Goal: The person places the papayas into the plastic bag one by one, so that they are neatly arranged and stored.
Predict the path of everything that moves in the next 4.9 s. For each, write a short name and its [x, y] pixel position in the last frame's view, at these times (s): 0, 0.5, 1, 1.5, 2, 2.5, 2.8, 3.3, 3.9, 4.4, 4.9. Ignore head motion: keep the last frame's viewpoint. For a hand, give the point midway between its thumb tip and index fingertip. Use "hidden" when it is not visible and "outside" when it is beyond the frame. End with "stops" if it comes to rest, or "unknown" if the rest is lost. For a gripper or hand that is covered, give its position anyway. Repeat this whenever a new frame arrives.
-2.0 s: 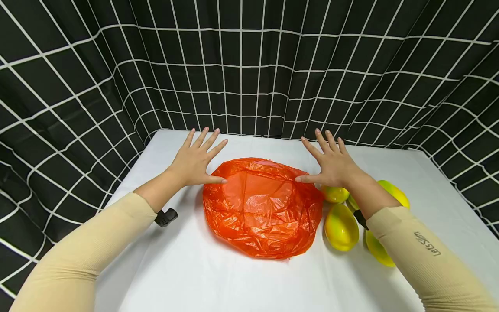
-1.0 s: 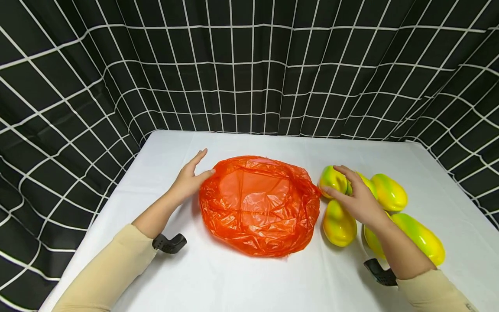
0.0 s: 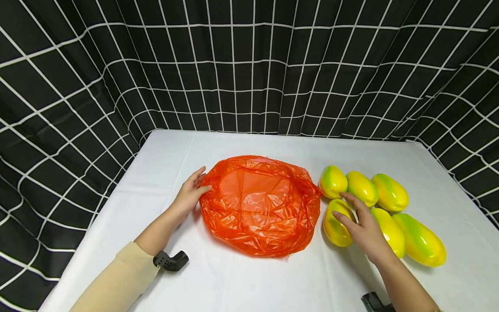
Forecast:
yellow-green papaya: [338, 224] [338, 224] [338, 223] [338, 222] [339, 223] [339, 218] [334, 205] [298, 171] [251, 166] [232, 171] [225, 177]
left hand: [212, 177] [213, 180] [213, 181] [214, 182] [214, 182] [211, 182] [210, 182] [211, 185] stops
right hand: [343, 201] [344, 204] [346, 206] [347, 205] [349, 206] [349, 200] [343, 187] [304, 155] [255, 151] [235, 157] [227, 163]

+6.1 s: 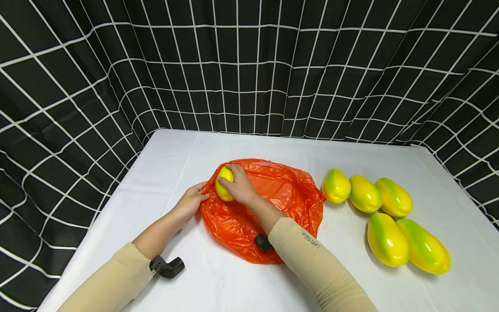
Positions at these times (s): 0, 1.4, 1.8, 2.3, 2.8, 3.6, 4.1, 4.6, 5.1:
right hand: [227, 172] [280, 144] [335, 141] [352, 154] [347, 165] [342, 170] [342, 171] [340, 172] [341, 164]

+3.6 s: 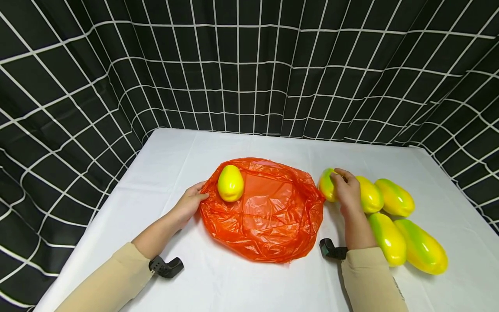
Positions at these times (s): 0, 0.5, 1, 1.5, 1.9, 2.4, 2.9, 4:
yellow-green papaya: [331, 185] [331, 185] [330, 186] [332, 178] [318, 164] [289, 161] [264, 173] [250, 179]
right hand: [341, 170] [341, 171] [339, 172] [340, 164] [328, 150] [295, 148] [265, 161] [250, 168]

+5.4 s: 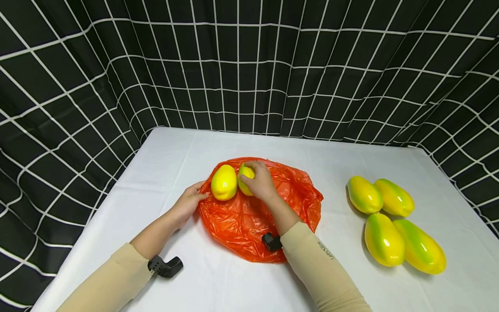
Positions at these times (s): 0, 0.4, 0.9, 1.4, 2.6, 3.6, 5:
right hand: [247, 170] [246, 170] [246, 171] [261, 165] [352, 172] [389, 205] [378, 217]

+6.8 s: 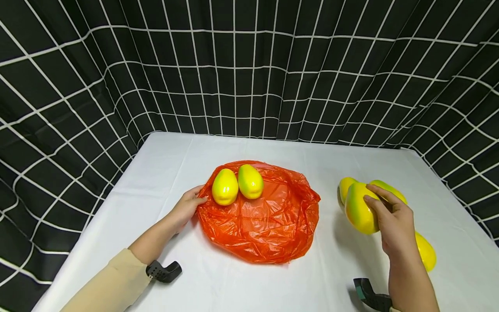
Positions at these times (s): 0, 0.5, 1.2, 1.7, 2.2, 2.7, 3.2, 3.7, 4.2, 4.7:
yellow-green papaya: [363, 208] [328, 185] [289, 167] [275, 175] [273, 178] stops
right hand: [371, 188] [335, 168] [295, 152] [279, 161] [275, 165] [274, 168] [274, 169] [275, 166] [296, 157] [346, 155]

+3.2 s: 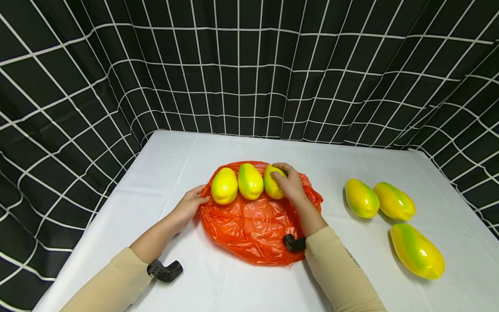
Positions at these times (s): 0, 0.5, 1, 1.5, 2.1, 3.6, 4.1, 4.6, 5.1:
right hand: [278, 169] [279, 166] [300, 157] [351, 157] [376, 171] [371, 185] stops

